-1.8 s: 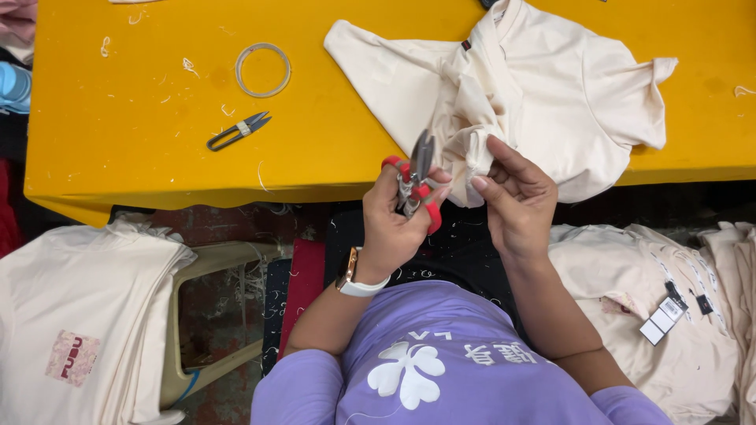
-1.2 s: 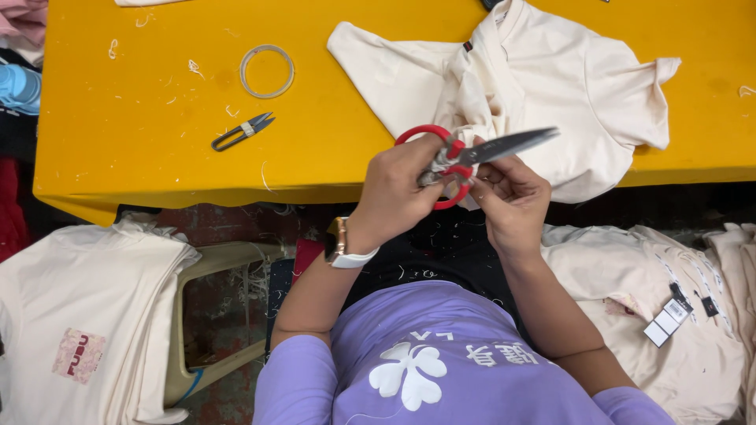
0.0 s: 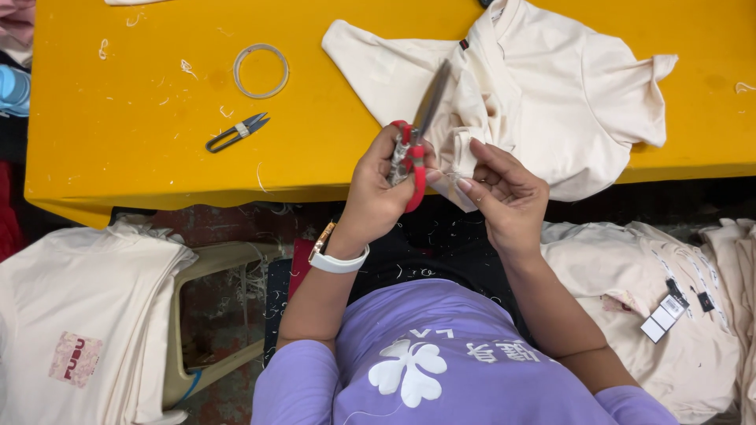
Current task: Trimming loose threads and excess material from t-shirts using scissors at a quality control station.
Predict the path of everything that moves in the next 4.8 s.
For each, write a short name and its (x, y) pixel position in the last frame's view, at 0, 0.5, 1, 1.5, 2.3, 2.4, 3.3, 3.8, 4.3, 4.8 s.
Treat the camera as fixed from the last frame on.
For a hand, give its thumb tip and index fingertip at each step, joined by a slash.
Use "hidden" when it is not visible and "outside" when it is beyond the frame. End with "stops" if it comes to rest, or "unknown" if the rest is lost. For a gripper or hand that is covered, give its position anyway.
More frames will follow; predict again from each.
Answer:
red-handled scissors: (413, 144) (365, 148) (405, 189) (431, 159) (443, 167) (449, 164) (426, 166) (416, 201) (424, 207) (415, 196)
left hand: (441, 175)/(428, 145) (401, 162)/(383, 149) (382, 208)/(394, 179) (449, 177)/(436, 157) (450, 188)/(438, 165) (454, 184)/(441, 163) (449, 187)/(440, 164) (406, 221)/(405, 196) (411, 231)/(412, 215) (408, 215)/(406, 200)
right hand: (460, 183)/(481, 144) (462, 180)/(482, 140) (464, 182)/(486, 138) (463, 183)/(489, 142) (469, 188)/(491, 143) (469, 190)/(493, 147) (464, 190)/(487, 146) (468, 190)/(495, 143) (467, 192)/(495, 148) (462, 189)/(498, 133)

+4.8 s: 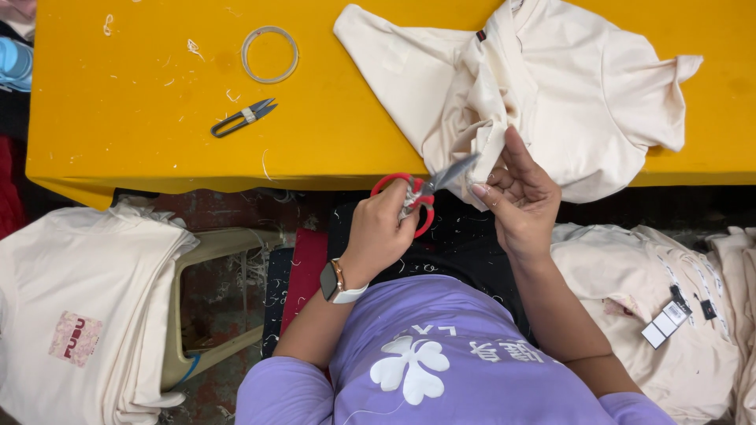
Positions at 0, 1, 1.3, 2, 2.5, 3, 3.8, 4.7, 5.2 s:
red-handled scissors: (423, 192) (428, 191) (430, 220) (441, 211) (443, 212) (444, 211) (469, 114) (379, 169) (428, 91)
cream FUBU t-shirt: (535, 97) (535, 101) (536, 101) (531, 100) (531, 101) (532, 100) (546, 108) (537, 95) (534, 89)
left hand: (415, 211)/(414, 197) (448, 210)/(436, 196) (430, 241)/(422, 222) (433, 241)/(430, 225) (438, 242)/(436, 225) (441, 240)/(453, 215) (460, 137)/(464, 111) (419, 181)/(398, 170) (441, 123)/(441, 84)
right hand: (471, 188)/(512, 131) (466, 203)/(462, 163) (469, 186)/(502, 143) (469, 187)/(507, 147) (469, 186)/(506, 147) (470, 188)/(506, 146) (499, 202)/(512, 198) (433, 168)/(448, 163) (474, 176)/(478, 127)

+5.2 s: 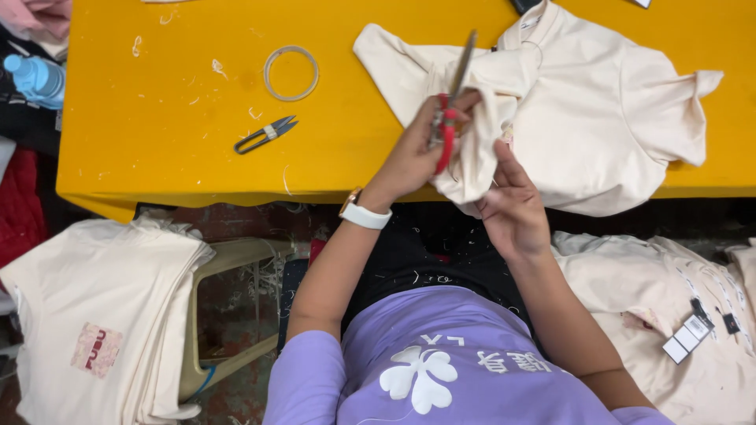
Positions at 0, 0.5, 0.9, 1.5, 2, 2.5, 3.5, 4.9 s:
red-handled scissors: (449, 111) (448, 185) (450, 201) (457, 216) (460, 220) (465, 219) (480, 216) (450, 204)
left hand: (462, 142)/(462, 105) (469, 208)/(442, 181) (461, 224)/(444, 202) (439, 246)/(442, 219) (439, 251)/(445, 228) (443, 250)/(450, 228) (456, 252)/(459, 221) (445, 231)/(452, 197)
right hand: (494, 193)/(498, 145) (500, 194)/(523, 140) (499, 188)/(530, 141) (493, 194)/(530, 145) (498, 193)/(531, 154) (502, 194)/(529, 160) (503, 198)/(536, 157) (516, 188)/(542, 135)

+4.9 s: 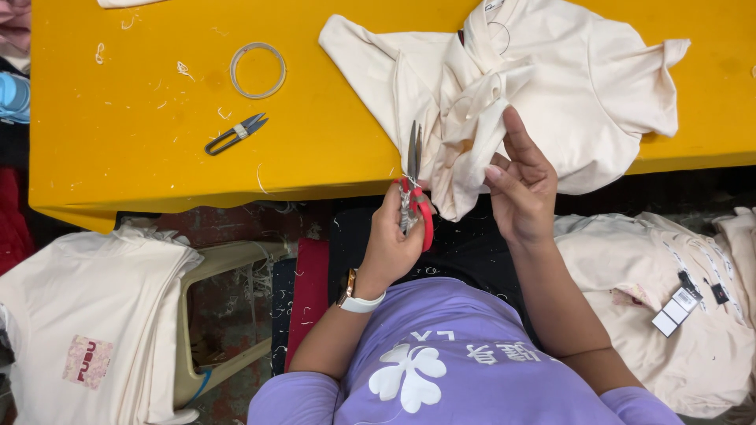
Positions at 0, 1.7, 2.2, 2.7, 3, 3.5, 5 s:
red-handled scissors: (413, 189) (213, 103) stops
cream FUBU t-shirt: (520, 97) hidden (552, 99) (504, 87) (507, 51) (504, 49) (496, 52)
left hand: (421, 219)/(425, 184) (334, 90)/(342, 94) (284, 85)/(241, 66) outside (370, 112)/(371, 82) (368, 139)/(385, 114) (409, 127)/(411, 117)

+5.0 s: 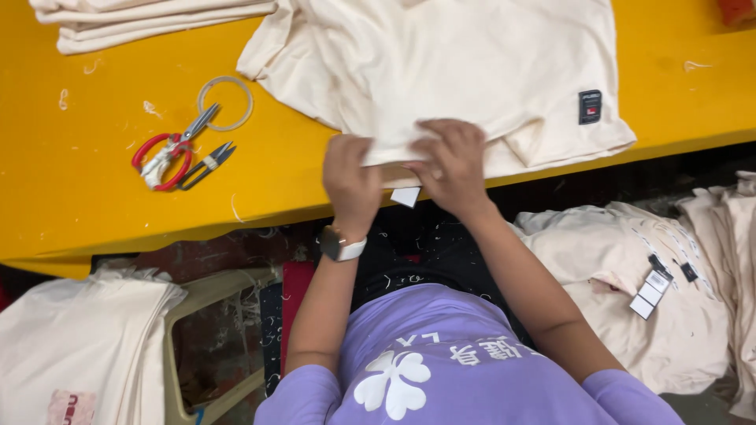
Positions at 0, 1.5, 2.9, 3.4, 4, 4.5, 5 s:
cream FUBU t-shirt: (443, 77) (436, 92) (439, 113) (434, 115) (454, 117) (442, 117) (458, 75)
left hand: (372, 151)/(373, 142) (185, 187)/(193, 167) (272, 224)/(291, 174) (317, 213)/(290, 182) (254, 191)/(227, 177) (251, 194)/(230, 171) (183, 130)/(168, 130)
right hand: (402, 162)/(415, 148) (641, 163)/(631, 146) unknown

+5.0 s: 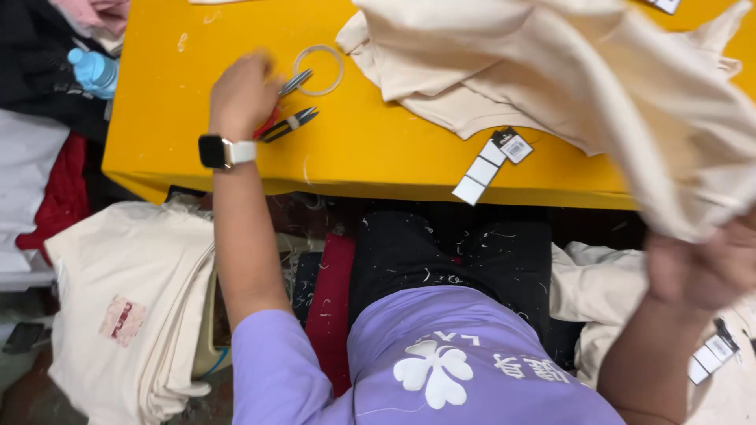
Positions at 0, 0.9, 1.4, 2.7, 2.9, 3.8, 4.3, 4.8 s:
red-handled scissors: (276, 97) (475, 158) (526, 142) (509, 178) (531, 180) (503, 211) (501, 208) (550, 172)
cream FUBU t-shirt: (555, 77) (538, 84) (535, 82) (544, 85) stops
left hand: (280, 83)/(266, 80) (494, 176)/(485, 150) (550, 165)/(537, 143) (525, 186)/(501, 174) (538, 188)/(525, 174) (491, 231)/(506, 195) (498, 226)/(504, 210) (530, 182)/(542, 160)
right hand: (700, 226)/(755, 180) (583, 185)/(618, 151) (554, 194)/(590, 163) (545, 193)/(569, 164) (544, 195)/(576, 163) (547, 199)/(590, 158) (551, 191)/(592, 153) (539, 198)/(571, 163)

